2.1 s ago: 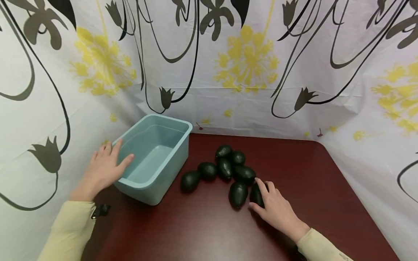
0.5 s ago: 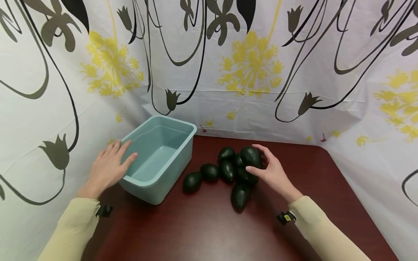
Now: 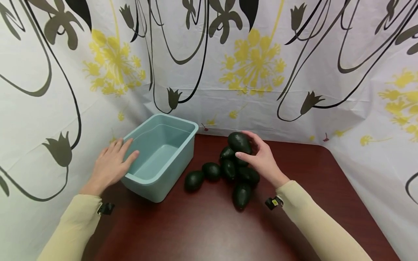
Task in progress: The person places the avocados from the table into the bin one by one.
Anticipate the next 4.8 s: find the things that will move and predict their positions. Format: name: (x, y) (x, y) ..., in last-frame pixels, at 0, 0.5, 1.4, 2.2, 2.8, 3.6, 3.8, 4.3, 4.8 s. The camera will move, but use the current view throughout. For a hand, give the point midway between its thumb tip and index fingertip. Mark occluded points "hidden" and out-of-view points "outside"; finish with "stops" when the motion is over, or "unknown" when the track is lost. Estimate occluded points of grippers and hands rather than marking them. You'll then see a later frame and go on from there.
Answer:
light blue plastic bin: (159, 157) (159, 157) (158, 156) (174, 158) stops
dark green avocado: (240, 144) (222, 136) (189, 126) (181, 135) (181, 157) (188, 158) (190, 159) (194, 160) (194, 160)
dark green avocado: (193, 181) (193, 181) (193, 181) (199, 184) (202, 185) stops
right hand: (243, 143) (225, 135) (192, 125) (182, 136) (183, 156) (177, 149) (181, 148) (201, 151) (228, 162)

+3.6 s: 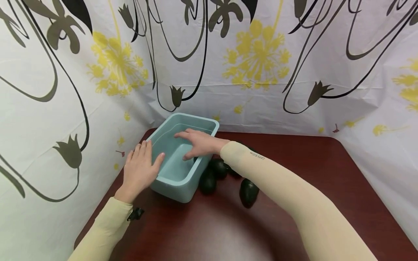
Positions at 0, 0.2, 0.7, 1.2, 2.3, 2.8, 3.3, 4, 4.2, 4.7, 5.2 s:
dark green avocado: (248, 193) (248, 193) (248, 193) (248, 193) (251, 192) (252, 193) (248, 179) (242, 158) (237, 153) (230, 145) (214, 135)
right hand: (181, 147) (185, 146) (205, 148) (232, 159) (255, 192) (254, 193) (251, 178) (246, 157) (243, 153) (234, 145) (221, 135)

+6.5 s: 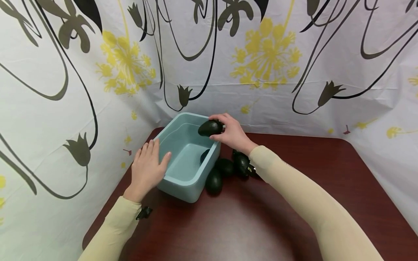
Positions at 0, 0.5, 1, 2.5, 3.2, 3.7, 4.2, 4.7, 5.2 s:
dark green avocado: (210, 128) (210, 130) (201, 146) stops
right hand: (213, 128) (212, 129) (217, 128) (262, 151) (269, 165) (268, 169) (268, 169) (268, 168) (270, 161)

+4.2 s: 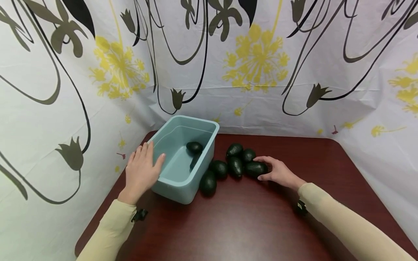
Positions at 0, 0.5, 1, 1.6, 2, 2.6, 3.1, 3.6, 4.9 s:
dark green avocado: (256, 169) (255, 169) (257, 162) (256, 150) (253, 140) (240, 131) (229, 124) (219, 120) (207, 126)
right hand: (260, 169) (260, 168) (262, 161) (261, 150) (259, 140) (246, 130) (235, 122) (223, 119) (206, 126)

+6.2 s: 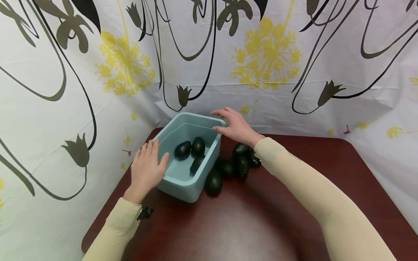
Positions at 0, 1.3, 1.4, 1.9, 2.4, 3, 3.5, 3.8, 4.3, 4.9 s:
dark green avocado: (256, 158) (256, 158) (256, 158) (256, 158) (256, 159) (256, 159) (259, 162) (261, 161) (254, 145) (235, 130)
right hand: (215, 121) (240, 136) (242, 139) (254, 154) (257, 160) (257, 160) (259, 160) (261, 161) (254, 143) (237, 128)

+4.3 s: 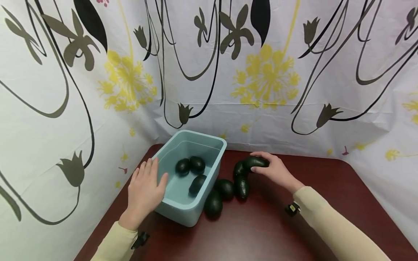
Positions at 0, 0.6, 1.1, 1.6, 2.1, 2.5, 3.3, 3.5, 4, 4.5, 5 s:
dark green avocado: (256, 164) (238, 149) (224, 142) (215, 142) (205, 147) (198, 157) (196, 167) (190, 172) (190, 176) stops
right hand: (255, 162) (239, 146) (226, 140) (215, 140) (204, 145) (197, 156) (197, 168) (196, 168) (197, 160) (213, 147) (235, 153)

